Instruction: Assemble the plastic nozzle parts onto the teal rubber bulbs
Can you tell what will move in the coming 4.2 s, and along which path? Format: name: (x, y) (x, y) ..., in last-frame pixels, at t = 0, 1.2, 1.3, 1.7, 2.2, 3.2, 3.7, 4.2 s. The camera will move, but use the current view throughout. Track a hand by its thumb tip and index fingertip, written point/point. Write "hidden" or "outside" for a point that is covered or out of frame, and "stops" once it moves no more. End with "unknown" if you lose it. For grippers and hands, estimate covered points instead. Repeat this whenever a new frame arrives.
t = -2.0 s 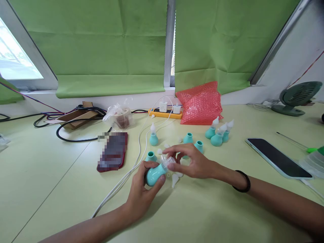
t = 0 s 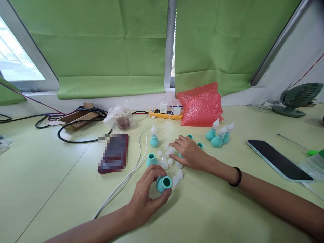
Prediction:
teal rubber bulb: (164, 184) (211, 136) (212, 135) (204, 143) stops
teal rubber bulb: (217, 142) (217, 142) (217, 142) (217, 142) (201, 154) (157, 187) (161, 188) (159, 193)
clear plastic connector: (221, 135) hidden hidden hidden hidden (162, 170) (163, 168) (160, 170)
white nozzle tip: (224, 130) hidden hidden hidden hidden (172, 166) hidden hidden
left hand: (167, 188)/(168, 180) (180, 221)/(192, 208) (180, 222)/(191, 209) (172, 203)/(179, 191) (172, 203)/(181, 193) (162, 172)/(165, 183) (165, 174)/(165, 173) (166, 177)/(160, 177)

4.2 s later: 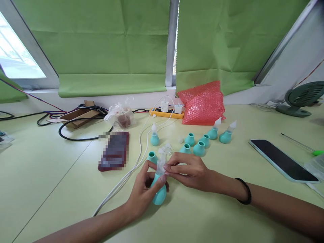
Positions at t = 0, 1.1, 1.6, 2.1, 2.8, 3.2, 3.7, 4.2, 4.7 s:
teal rubber bulb: (159, 191) (159, 197) (160, 194) (157, 191) (158, 192) (158, 197) (157, 198) (155, 185) (156, 186)
left hand: (167, 175)/(160, 175) (166, 179)/(156, 179) (165, 176)/(154, 177) (164, 176)/(152, 177) (163, 180)/(155, 184) (163, 176)/(152, 180) (160, 174)/(154, 176) (164, 173)/(162, 176) (167, 177)/(165, 186)
right hand: (170, 174)/(166, 175) (167, 176)/(164, 171) (165, 173)/(162, 168) (163, 176)/(162, 172) (166, 177)/(165, 178) (166, 177)/(168, 174) (170, 168)/(171, 169) (175, 155)/(173, 159) (167, 167)/(168, 164)

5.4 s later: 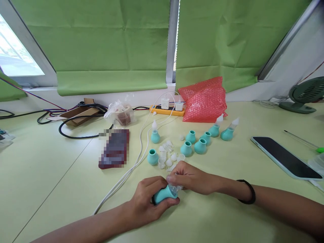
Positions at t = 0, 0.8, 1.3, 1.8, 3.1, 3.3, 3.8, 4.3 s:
teal rubber bulb: (164, 195) (171, 194) (164, 185) (170, 127) (167, 133) stops
teal rubber bulb: (155, 137) (155, 137) (155, 137) (155, 137) (152, 196) (158, 199) (154, 192) (153, 189)
clear plastic connector: (155, 130) (155, 130) (155, 130) (155, 130) (161, 174) (162, 183) (158, 169) (156, 165)
white nozzle tip: (154, 125) (154, 125) (154, 125) (154, 125) (162, 183) (166, 173) (174, 145) hidden
left hand: (177, 202)/(175, 195) (177, 193)/(179, 190) (167, 178)/(171, 174) (158, 173)/(166, 170) (164, 197)/(168, 177) (167, 188)/(167, 193) (158, 171)/(165, 175) (156, 162)/(160, 169)
right hand: (167, 180)/(185, 183) (170, 154)/(170, 148) (169, 189)/(163, 176) (172, 128)/(173, 123) (154, 187)/(167, 183) (155, 175)/(172, 179) (162, 145)/(177, 151) (161, 164)/(162, 158)

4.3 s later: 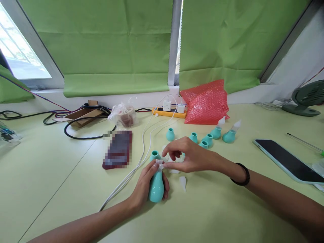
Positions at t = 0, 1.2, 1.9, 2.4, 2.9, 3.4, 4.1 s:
teal rubber bulb: (156, 188) (155, 190) (156, 193) (155, 191) (156, 185) (164, 193) (165, 203)
clear plastic connector: (159, 165) (158, 166) (160, 169) (159, 167) (157, 164) (164, 162) (174, 161)
left hand: (159, 163)/(163, 170) (159, 164)/(161, 171) (161, 166)/(162, 173) (160, 168)/(163, 171) (161, 169)/(163, 179) (170, 196)/(164, 200) (174, 200)/(170, 207)
right hand: (165, 165)/(166, 159) (164, 166)/(166, 169) (170, 168)/(169, 171) (172, 153)/(173, 155) (167, 150)/(166, 151) (161, 180)/(176, 184) (164, 151)/(175, 162)

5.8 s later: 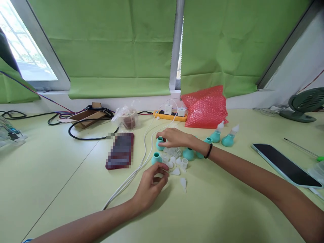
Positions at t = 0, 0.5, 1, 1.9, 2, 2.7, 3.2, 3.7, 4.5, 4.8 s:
teal rubber bulb: (216, 137) (216, 137) (211, 121) (163, 189) (163, 189) (159, 188) (162, 185) (166, 187) stops
clear plastic connector: (219, 130) hidden hidden (174, 178) (174, 176) (160, 166) (165, 166) stops
white nozzle tip: (221, 126) hidden hidden (181, 156) (178, 150) hidden hidden hidden hidden hidden
left hand: (169, 176)/(170, 172) (170, 177)/(174, 171) (168, 178)/(172, 174) (172, 186)/(171, 191) (171, 184)/(171, 188) (163, 171)/(166, 177) (164, 169)/(170, 174) (170, 171)/(162, 173) (171, 171)/(159, 174) (170, 171)/(159, 173)
right hand: (160, 144)/(159, 140) (211, 119)/(215, 106) (214, 114)/(211, 116) (167, 149)/(183, 159) (169, 143)/(183, 153) (166, 163)/(165, 155) (170, 170)/(167, 167) (169, 169)/(165, 168) (170, 166)/(172, 171) (171, 165)/(172, 169)

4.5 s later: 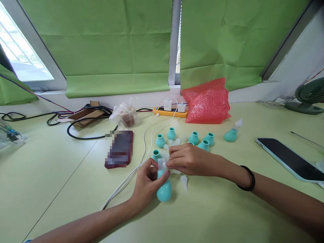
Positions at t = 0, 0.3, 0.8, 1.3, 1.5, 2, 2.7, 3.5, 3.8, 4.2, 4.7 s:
teal rubber bulb: (164, 188) (163, 189) (162, 184) (158, 173) (159, 174) (168, 190) (165, 187) (174, 172) (194, 148) (207, 132) (206, 132)
clear plastic connector: (162, 165) (162, 164) (161, 162) (163, 159) (166, 160) (170, 151) (175, 139) hidden hidden hidden hidden
left hand: (170, 170)/(157, 173) (169, 170)/(158, 173) (169, 170)/(164, 171) (165, 165)/(166, 168) (166, 168)/(166, 172) (174, 196)/(178, 185) (176, 194)/(172, 182) (178, 190)/(170, 163) (188, 225)/(198, 202) (182, 211)/(192, 190) (179, 203)/(185, 186)
right hand: (169, 165)/(171, 170) (169, 164)/(171, 168) (173, 153)/(174, 155) (171, 150)/(170, 153) (169, 148)/(167, 149) (168, 180)/(184, 183) (168, 143)/(177, 143) (180, 173)/(179, 169) unknown

